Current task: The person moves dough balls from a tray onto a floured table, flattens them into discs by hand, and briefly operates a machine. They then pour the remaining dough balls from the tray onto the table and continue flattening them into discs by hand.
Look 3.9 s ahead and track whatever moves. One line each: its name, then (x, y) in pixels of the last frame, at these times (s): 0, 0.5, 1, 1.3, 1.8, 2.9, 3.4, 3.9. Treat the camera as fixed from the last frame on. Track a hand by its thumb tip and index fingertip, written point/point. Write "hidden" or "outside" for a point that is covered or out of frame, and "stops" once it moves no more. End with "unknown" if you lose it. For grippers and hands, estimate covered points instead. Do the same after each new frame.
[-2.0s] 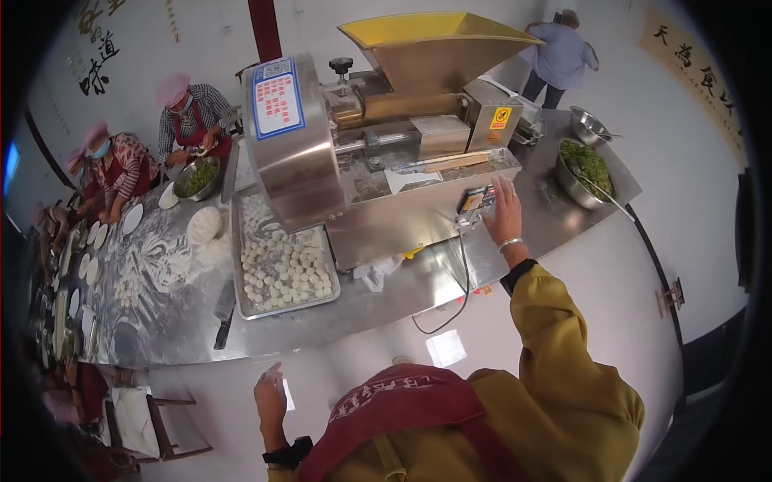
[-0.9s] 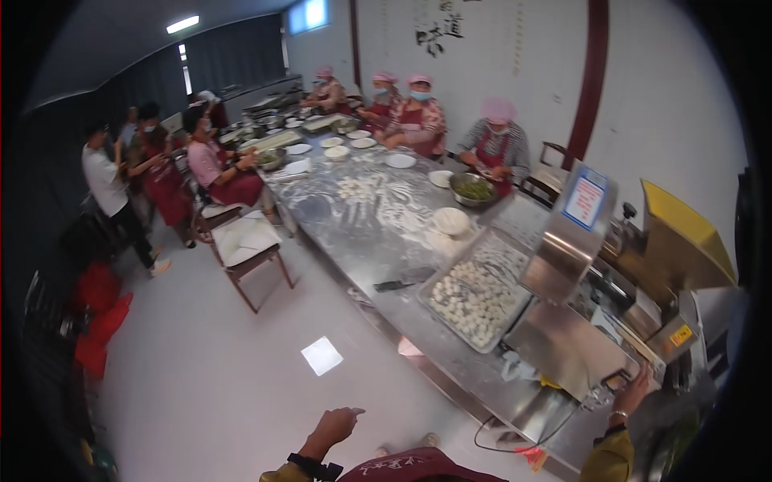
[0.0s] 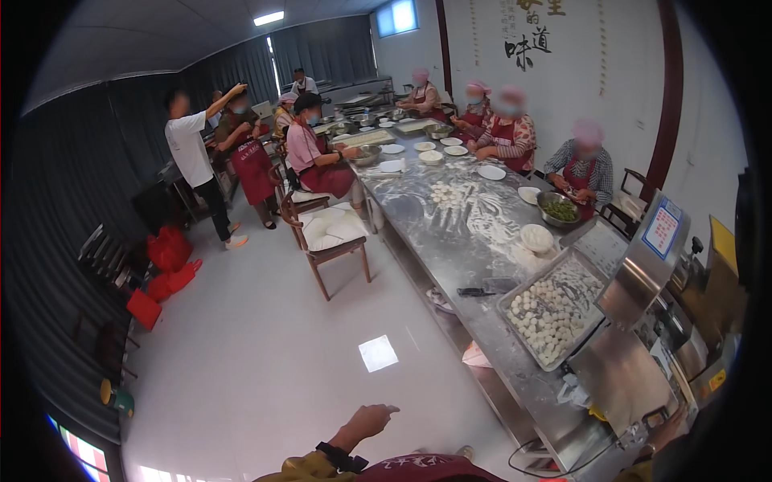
left hand: (389, 418)/(396, 410) (389, 418)/(396, 410) (393, 416)/(399, 409) (393, 416)/(400, 409) (400, 417)/(408, 412) (401, 418)/(409, 413) (428, 397)/(435, 393) (462, 341)/(468, 339)

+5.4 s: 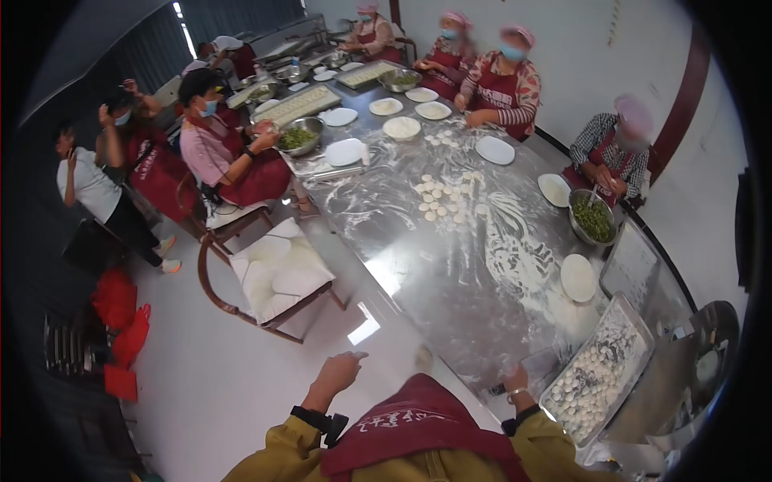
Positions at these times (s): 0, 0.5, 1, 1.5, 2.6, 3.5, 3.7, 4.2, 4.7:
left hand: (359, 367)/(365, 354) (309, 293)/(313, 286) (278, 284)/(282, 279) (250, 256)/(256, 251) (267, 226)/(272, 223) (383, 241)/(398, 236) (464, 239)/(480, 236) (608, 285)/(616, 282) (627, 301)/(626, 299)
right hand: (498, 376)/(514, 361) (465, 251)/(465, 254) (436, 204)/(430, 207) (406, 227)/(406, 235) (439, 196)/(448, 190) (502, 420)/(508, 420) (511, 430)/(514, 432) (557, 416)/(556, 419) (519, 432)/(528, 430)

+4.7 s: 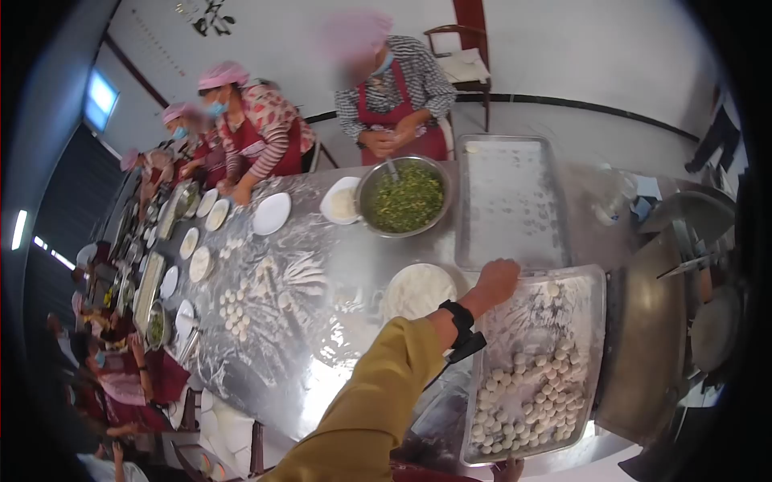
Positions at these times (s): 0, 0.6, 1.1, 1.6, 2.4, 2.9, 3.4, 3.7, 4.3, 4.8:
rectangular metal tray: (534, 361) (385, 423) (281, 452) (238, 473) (254, 430) (234, 430) (219, 411) (220, 403) (229, 416) (243, 433)
left hand: (513, 284)/(510, 279) (271, 427)/(272, 425) outside outside (205, 464)/(206, 462) (201, 450)/(204, 456) (172, 405)/(175, 407) (180, 387)/(185, 390) (197, 394)/(202, 396) (195, 407)/(198, 401)
right hand: (488, 465)/(506, 450) (501, 431)/(502, 425) (391, 429)/(394, 421) (318, 440)/(322, 433) (345, 403)/(347, 401) (317, 410)/(328, 406) (308, 404)/(316, 395) (290, 387)/(304, 385) (296, 407)/(311, 400) (325, 444)/(339, 434)

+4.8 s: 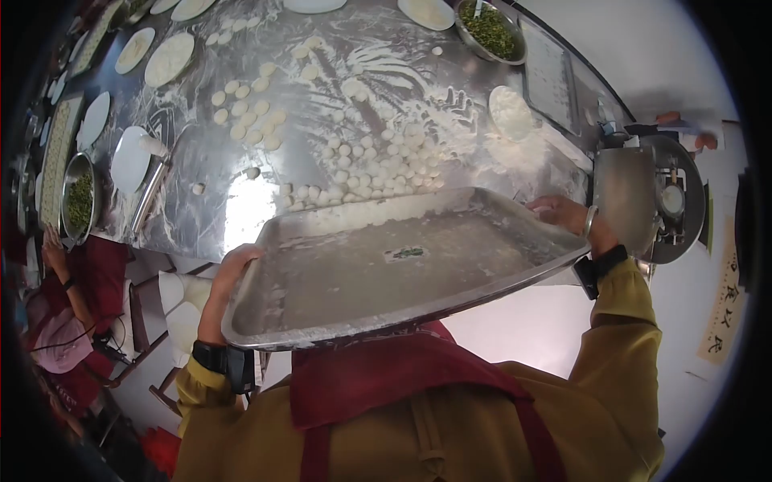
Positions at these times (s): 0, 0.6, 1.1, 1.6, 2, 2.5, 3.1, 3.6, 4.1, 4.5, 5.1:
rectangular metal tray: (404, 263) (501, 240) (566, 174) (554, 173) (562, 182) (562, 175) stops
left hand: (255, 270)/(259, 254) (449, 233)/(445, 209) (436, 311)/(416, 275) (374, 376)/(361, 354) (287, 369)/(283, 352) (186, 314)/(185, 292) (216, 258)/(206, 238) (215, 213)/(194, 191) (236, 186)/(236, 173) (234, 177)/(237, 170) (226, 194)/(224, 187)
right hand: (537, 219)/(528, 211) (569, 288)/(563, 278) (574, 268)/(571, 265) (542, 241)/(552, 234) (529, 240)/(540, 233) (417, 215)/(416, 197) (324, 231)/(297, 204) (322, 190)/(309, 166) (278, 199)/(271, 189) (313, 188)/(321, 179) (260, 211)/(266, 196)

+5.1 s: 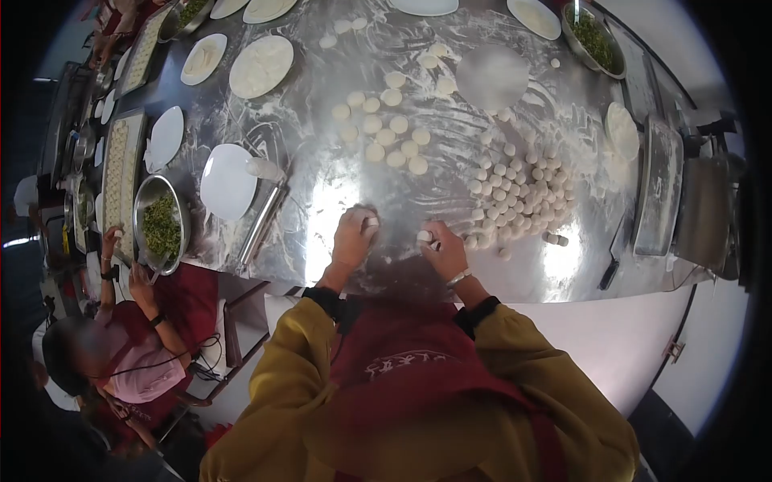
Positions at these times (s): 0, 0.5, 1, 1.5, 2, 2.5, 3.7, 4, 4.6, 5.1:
small white dough ball: (372, 223) (353, 215) (334, 207) (314, 199) stops
small white dough ball: (423, 237) (407, 238) (397, 244) (365, 204) (334, 165) stops
small white dough ball: hidden hidden hidden hidden hidden (338, 311) (318, 320) stops
small white dough ball: hidden hidden hidden hidden hidden (380, 289) (368, 289) (352, 284) (315, 273) (315, 273)
small white dough ball: hidden hidden hidden hidden hidden (395, 254) (395, 254) (411, 277) (384, 279) (357, 281)
left hand: (375, 225)/(371, 217) (375, 212)/(375, 186) (377, 213)/(385, 186) (425, 241)/(443, 219) (345, 250)/(359, 230) (359, 256)/(367, 242) (374, 245)/(377, 221) (401, 250)/(413, 231) (410, 260)/(425, 241) (383, 240)/(393, 219)
right hand: (421, 244)/(427, 228) (406, 245)/(409, 226) (398, 249)/(401, 238) (462, 262)/(468, 254) (451, 249)/(461, 234) (388, 273)/(390, 265) (373, 271)/(376, 263) (411, 281)/(419, 271) (410, 269)/(412, 261) (460, 263)/(471, 257)

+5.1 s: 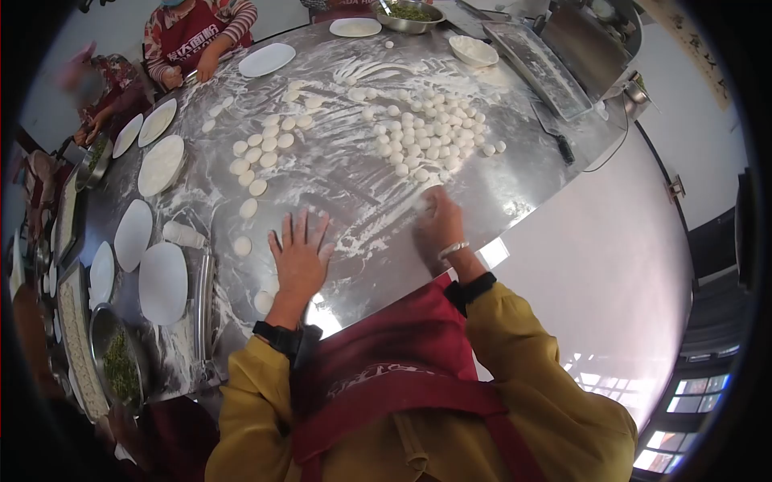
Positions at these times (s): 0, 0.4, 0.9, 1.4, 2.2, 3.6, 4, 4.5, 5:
small white dough ball: (279, 290) (240, 301) (240, 301) (240, 301) (240, 301) (240, 301) (240, 301) (240, 301) hidden
small white dough ball: (422, 205) (375, 232) (313, 268) (257, 300) (257, 300) (257, 300) (257, 300) (257, 300) hidden
small white dough ball: hidden hidden (391, 216) hidden hidden (276, 299) (276, 299) (276, 299) hidden
small white dough ball: hidden hidden hidden (412, 178) (335, 273) (293, 286) (293, 286) (293, 286) hidden
small white dough ball: hidden hidden hidden hidden (374, 183) (375, 189) (342, 224) (304, 266) (304, 266)
left hand: (330, 246)/(325, 216) (358, 235)/(355, 197) (348, 249)/(346, 218) (387, 239)/(386, 206) (322, 249)/(316, 218) (365, 247)/(356, 214) (356, 227)/(346, 190) (374, 256)/(375, 225) (293, 311)/(252, 276)
right hand: (421, 217)/(425, 200) (376, 262)/(378, 247) (389, 221)/(393, 205) (402, 189)/(404, 172) (343, 266)/(340, 256) (377, 197)/(370, 176) (354, 263)/(353, 242) (406, 256)/(406, 247) (340, 290)/(330, 259)

